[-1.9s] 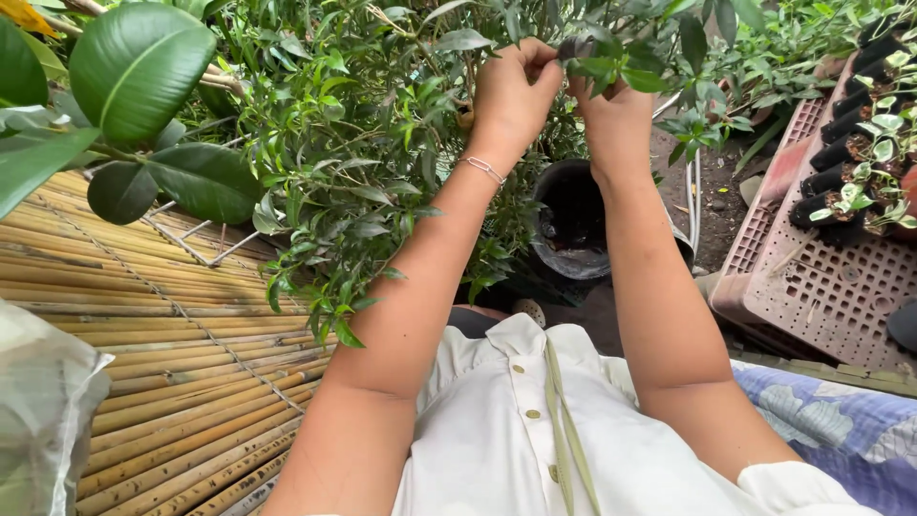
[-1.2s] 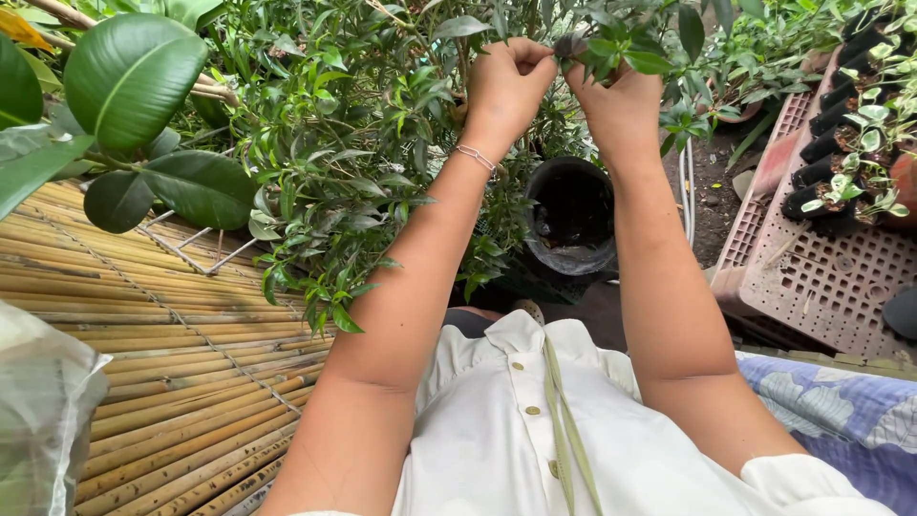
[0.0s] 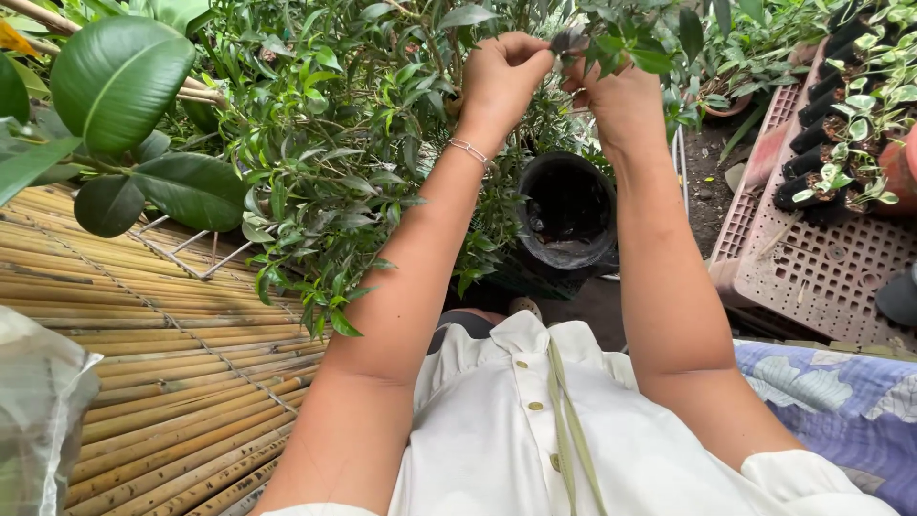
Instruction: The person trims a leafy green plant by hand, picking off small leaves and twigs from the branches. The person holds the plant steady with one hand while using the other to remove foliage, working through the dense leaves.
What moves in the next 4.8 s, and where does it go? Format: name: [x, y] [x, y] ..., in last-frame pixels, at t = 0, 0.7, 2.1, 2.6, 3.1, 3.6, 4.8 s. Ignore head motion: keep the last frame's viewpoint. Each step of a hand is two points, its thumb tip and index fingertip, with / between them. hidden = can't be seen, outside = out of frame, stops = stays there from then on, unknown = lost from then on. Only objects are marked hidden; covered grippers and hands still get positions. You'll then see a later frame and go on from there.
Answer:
leafy shrub branch with dark wrap: [569, 42] [568, 41] [550, 62] [543, 96] [540, 124] [539, 110] [563, 66]
left hand: [545, 54]/[546, 47] [545, 57]/[540, 53] [511, 104]/[503, 89] [516, 112]/[507, 107] [516, 131]/[514, 119] [521, 116]/[522, 110] [533, 84]/[534, 77]
right hand: [578, 53]/[574, 50] [581, 63]/[582, 51] [551, 83]/[551, 62] [556, 107]/[557, 83] [548, 136]/[548, 112] [546, 118]/[531, 121] [570, 92]/[570, 84]

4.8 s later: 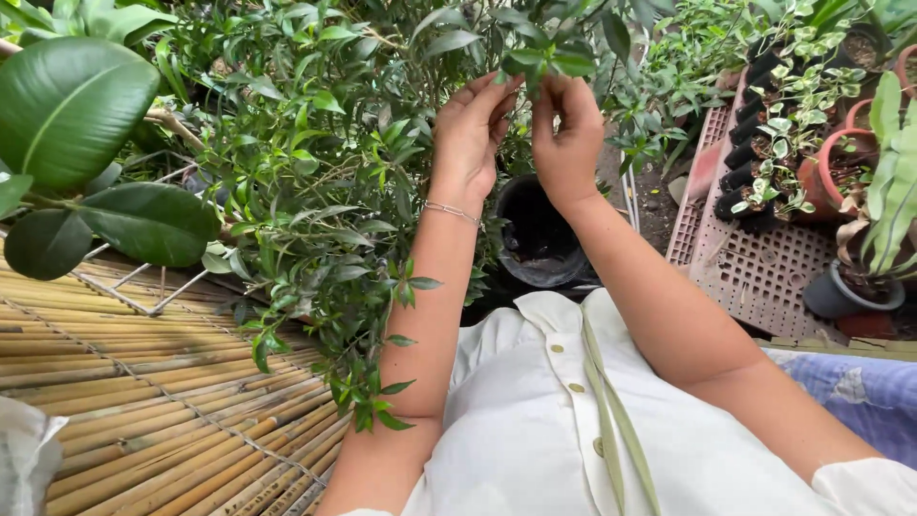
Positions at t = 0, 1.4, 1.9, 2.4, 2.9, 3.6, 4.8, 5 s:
left hand: [499, 84]/[500, 77] [502, 82]/[500, 79] [509, 85]/[513, 80] [511, 82]/[511, 73] [508, 84]/[511, 76] [508, 84]/[509, 78] [508, 92]/[510, 91] [513, 98]/[517, 100]
right hand: [540, 90]/[540, 81] [548, 79]/[534, 103] [546, 78]/[536, 114] [545, 100]/[559, 69] [539, 98]/[535, 81] [534, 101]/[541, 97] [551, 104]/[552, 88] [547, 107]/[559, 81]

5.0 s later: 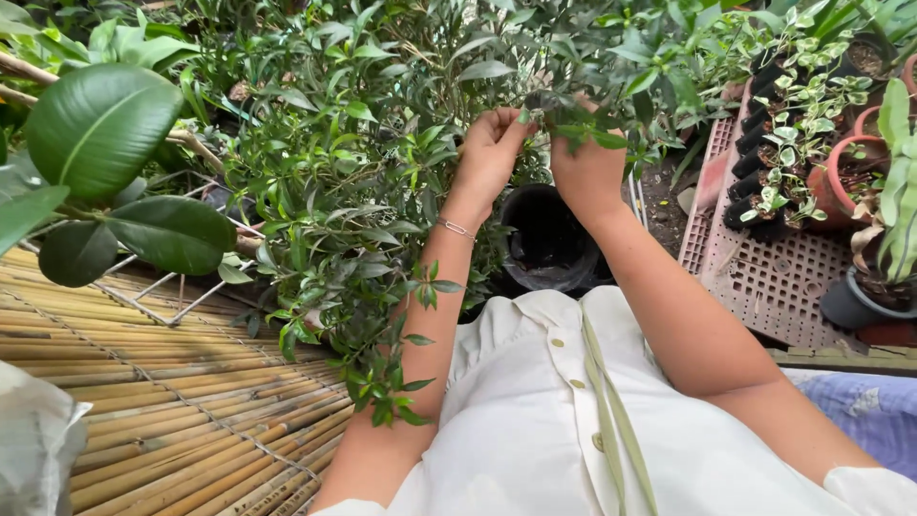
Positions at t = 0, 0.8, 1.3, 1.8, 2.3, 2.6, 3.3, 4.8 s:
leafy shrub branch with dark wrap: [540, 102] [534, 95] [531, 83] [529, 82] [533, 85] [535, 85] [536, 91] [556, 105]
left hand: [524, 119]/[528, 121] [527, 118]/[529, 106] [524, 109]/[529, 99] [522, 110]/[525, 94] [514, 107]/[520, 91] [512, 108]/[522, 93] [526, 108]/[526, 95] [539, 113]/[532, 112]
right hand: [557, 127]/[570, 103] [544, 100]/[545, 89] [544, 98]/[537, 101] [536, 113]/[546, 108] [535, 113]/[537, 105] [538, 112]/[544, 110] [546, 99]/[536, 96] [555, 107]/[545, 121]

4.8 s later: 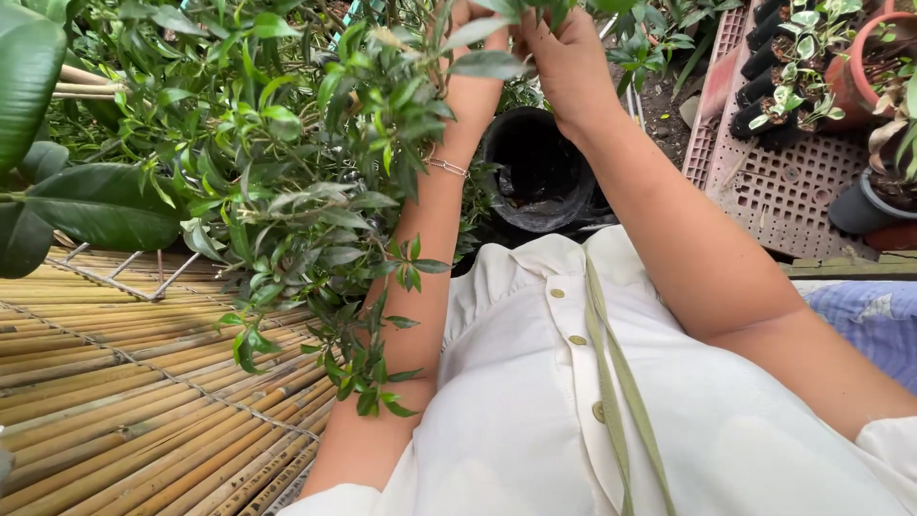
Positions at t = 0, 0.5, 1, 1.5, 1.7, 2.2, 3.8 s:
left hand: [507, 19]/[498, 18] [496, 0]/[496, 4] outside/[490, 6] outside/[490, 12] outside/[488, 16] outside/[491, 14] [505, 14]/[477, 4]
right hand: [526, 8]/[516, 29] [514, 15]/[520, 8] [531, 7]/[531, 3] [519, 2]/outside [518, 5]/[527, 4] outside/[517, 3] [516, 8]/[519, 9]

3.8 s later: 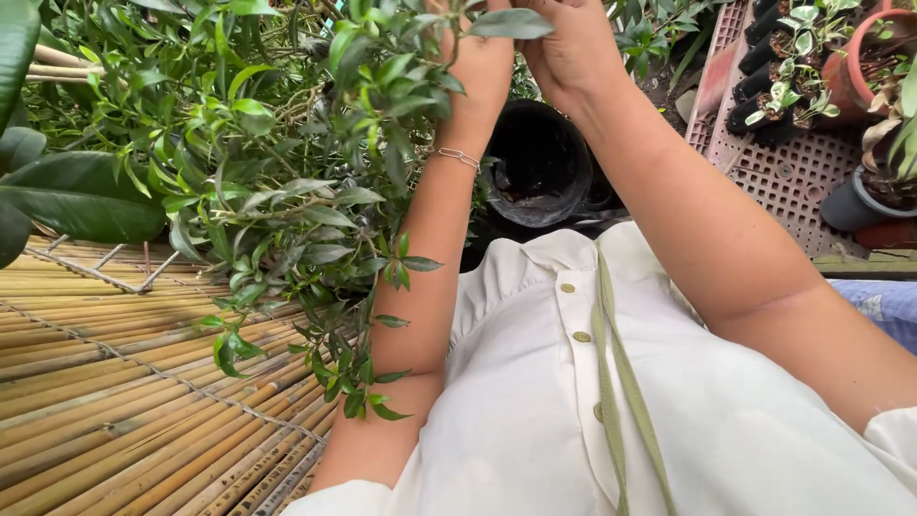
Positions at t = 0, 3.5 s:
left hand: outside [485, 13]/outside

